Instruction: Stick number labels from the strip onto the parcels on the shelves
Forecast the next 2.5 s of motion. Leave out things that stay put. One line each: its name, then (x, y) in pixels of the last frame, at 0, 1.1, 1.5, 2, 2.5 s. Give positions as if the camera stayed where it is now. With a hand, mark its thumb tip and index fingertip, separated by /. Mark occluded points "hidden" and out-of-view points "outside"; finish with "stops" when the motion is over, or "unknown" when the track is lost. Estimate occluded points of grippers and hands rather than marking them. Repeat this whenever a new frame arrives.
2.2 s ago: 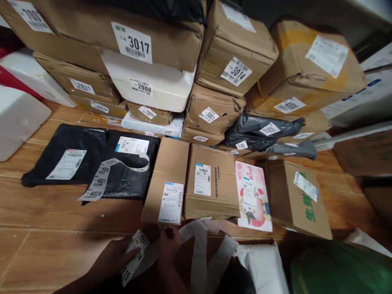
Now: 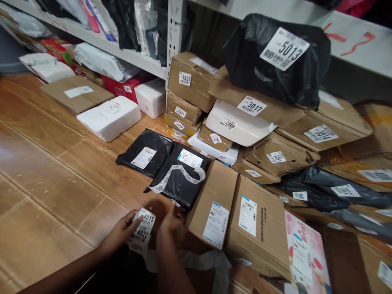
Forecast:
strip of number labels: (141, 233) (149, 225) (149, 226) (154, 235) (160, 235)
number label 4015: (146, 218) (151, 209) (153, 212) (146, 197) hidden
number label 4022: (141, 234) (150, 225) (149, 227) (153, 222) (159, 225)
left hand: (145, 215)/(145, 220) (151, 208)/(151, 208) (152, 209)/(152, 211) (143, 194)/(145, 198) (142, 171)/(139, 173)
right hand: (176, 202)/(172, 207) (157, 208)/(153, 208) (152, 212)/(152, 215) (148, 219)/(152, 229) (157, 219)/(158, 229)

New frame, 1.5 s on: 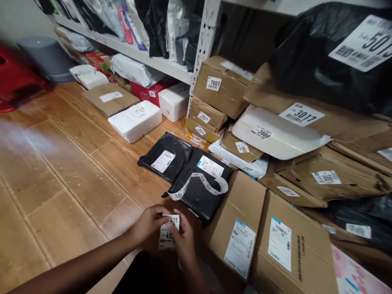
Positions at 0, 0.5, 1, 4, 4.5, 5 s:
strip of number labels: (167, 235) (172, 245) (177, 246) hidden hidden hidden
number label 4015: (171, 220) (164, 203) hidden hidden hidden hidden
number label 4022: (168, 236) (171, 230) (176, 234) hidden hidden hidden
left hand: (171, 217)/(171, 219) (162, 199)/(164, 203) (161, 174)/(157, 176) unknown
right hand: (171, 221)/(170, 223) (166, 227)/(169, 237) (176, 229)/(175, 238) unknown

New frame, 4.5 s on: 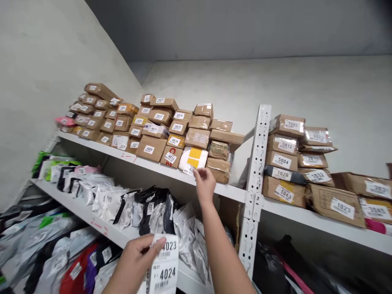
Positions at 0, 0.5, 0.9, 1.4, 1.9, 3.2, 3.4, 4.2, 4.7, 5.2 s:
strip of number labels: (163, 268) (147, 211) (156, 201) (176, 182) (178, 172) (180, 156) (187, 155) (178, 149) (183, 157) (184, 156)
number label 4022: (190, 170) (191, 164) (188, 161) (188, 161) (188, 161) (188, 161) (188, 161) (188, 161) hidden hidden
number label 4023: (167, 246) (156, 190) (165, 179) (191, 144) (197, 138) (193, 137) stops
number label 4024: (164, 275) (153, 206) (162, 192) (182, 165) (181, 155) (180, 138) (193, 120) (195, 122) stops
number label 4025: hidden (145, 218) (156, 204) (179, 177) (179, 166) (181, 145) (180, 144) (178, 140) (181, 143) (184, 145)
number label 4026: hidden (139, 230) (150, 216) (175, 188) (177, 176) (181, 153) (181, 153) (181, 150) stops
number label 4027: hidden hidden hidden (170, 198) (175, 186) (181, 165) (181, 164) (183, 161) (185, 159) (185, 157)
left hand: (165, 237)/(157, 259) (153, 184)/(148, 200) (163, 177)/(164, 184) (182, 166)/(177, 173) (180, 155)/(178, 165) (178, 138)/(179, 146) (182, 144)/(178, 152) (173, 139)/(176, 144) (182, 142)/(181, 147) (183, 143)/(184, 145)
right hand: (195, 171)/(196, 174) (190, 161)/(193, 162) (166, 177)/(169, 176) (193, 142)/(193, 143) (196, 138)/(198, 136) (183, 134)/(183, 135) (195, 119)/(195, 119) (184, 128)/(183, 129) (177, 144)/(184, 142) (182, 141)/(187, 140)

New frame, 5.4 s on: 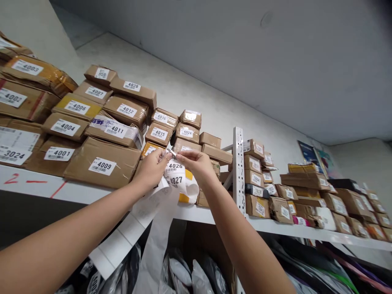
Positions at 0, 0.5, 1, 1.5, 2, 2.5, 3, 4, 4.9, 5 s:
strip of number labels: (175, 177) (177, 177) (176, 178) (169, 178) (174, 168) (170, 183) (166, 184) (174, 203) (157, 207) (158, 207)
number label 4025: (172, 153) (171, 156) (172, 155) (169, 157) (174, 146) (190, 116) (191, 117) (189, 120) stops
number label 4026: (175, 167) (175, 169) (174, 169) (169, 170) (175, 160) (171, 168) (167, 166) (175, 181) (159, 185) (160, 185)
number label 4027: (175, 180) (180, 185) (178, 183) (169, 186) (175, 174) (171, 185) (166, 186) (175, 204) (157, 209) (158, 210)
number label 4028: hidden hidden hidden hidden hidden (173, 199) (168, 202) (179, 224) (159, 229) (159, 230)
left hand: (174, 155)/(169, 162) (175, 159)/(170, 162) (175, 160)/(173, 162) (173, 158)/(166, 164) (177, 148)/(173, 157) (171, 165)/(166, 174) (162, 164)/(160, 173) (172, 180)/(164, 189) (156, 182)/(152, 190) (156, 183)/(152, 191)
right hand: (175, 156)/(178, 154) (175, 153)/(175, 152) (175, 154)/(178, 153) (173, 156)/(177, 156) (180, 144)/(180, 145) (193, 117)/(192, 114) (198, 119)/(196, 113) (191, 132)/(197, 123) (181, 124)/(191, 119) (179, 124)/(191, 119)

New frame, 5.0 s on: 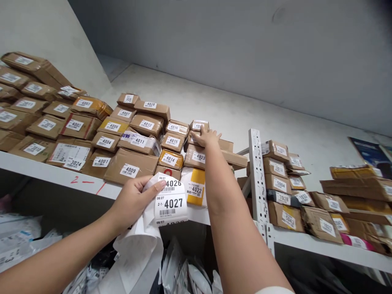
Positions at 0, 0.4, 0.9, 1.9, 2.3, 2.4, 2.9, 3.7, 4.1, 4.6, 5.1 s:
strip of number labels: (170, 203) (169, 200) (195, 211) (217, 249) (217, 238) (215, 232) (215, 228) (222, 214) (219, 209) (211, 214) (209, 211)
number label 4026: (171, 184) (170, 181) (196, 193) (220, 195) (223, 196) stops
number label 4027: (170, 205) (170, 201) (197, 212) (217, 234) (217, 222) (213, 215) (213, 203) (221, 172) stops
number label 4028: (171, 221) (171, 218) (199, 229) (221, 255) (220, 243) (218, 237) (215, 218) (223, 204) (219, 199) (228, 168) (228, 157)
number label 4029: hidden hidden hidden hidden hidden hidden (217, 236) (224, 223) (222, 216) (220, 210) (217, 205)
left hand: (168, 181)/(166, 189) (166, 180)/(165, 186) (192, 197)/(188, 190) (216, 228)/(196, 235) (213, 220)/(197, 232) (211, 216)/(200, 229) (215, 204)/(209, 212) (217, 207)/(209, 216) (217, 205)/(211, 200) (221, 200)/(207, 210) (215, 204)/(199, 213)
right hand: (191, 131)/(202, 126) (193, 128)/(203, 125) (196, 199)/(196, 190) (225, 193)/(223, 191) (226, 196)/(227, 192) (225, 205)/(218, 202) (216, 200)/(216, 199) (227, 171)/(225, 169) (219, 202)/(217, 194) (232, 167)/(230, 167) (231, 156)/(229, 152)

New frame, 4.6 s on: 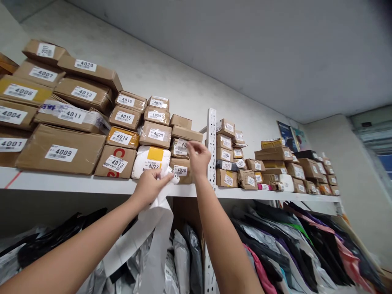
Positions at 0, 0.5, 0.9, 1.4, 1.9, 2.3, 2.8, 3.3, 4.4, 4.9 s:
strip of number labels: (164, 186) (162, 184) (160, 181) (159, 181) (161, 183) (148, 187) (142, 195) (141, 197) outside hidden
number label 4028: (183, 145) (187, 135) stops
number label 4029: (172, 182) (170, 177) (167, 176) (168, 169) (167, 168) (185, 131) (182, 121) (182, 122) hidden (181, 121)
left hand: (173, 172)/(161, 183) (167, 177)/(152, 188) (164, 175)/(148, 187) (163, 171)/(161, 174) (165, 166)/(165, 168) (154, 172)/(139, 182) (147, 181)/(133, 189) (146, 181)/(133, 189) outside unknown
right hand: (186, 143)/(185, 144) (189, 134)/(188, 130) (184, 135)/(187, 135) (163, 173)/(163, 169) (168, 164)/(169, 165) (185, 131)/(183, 132) (183, 122)/(182, 116) (191, 119)/(189, 112) outside unknown

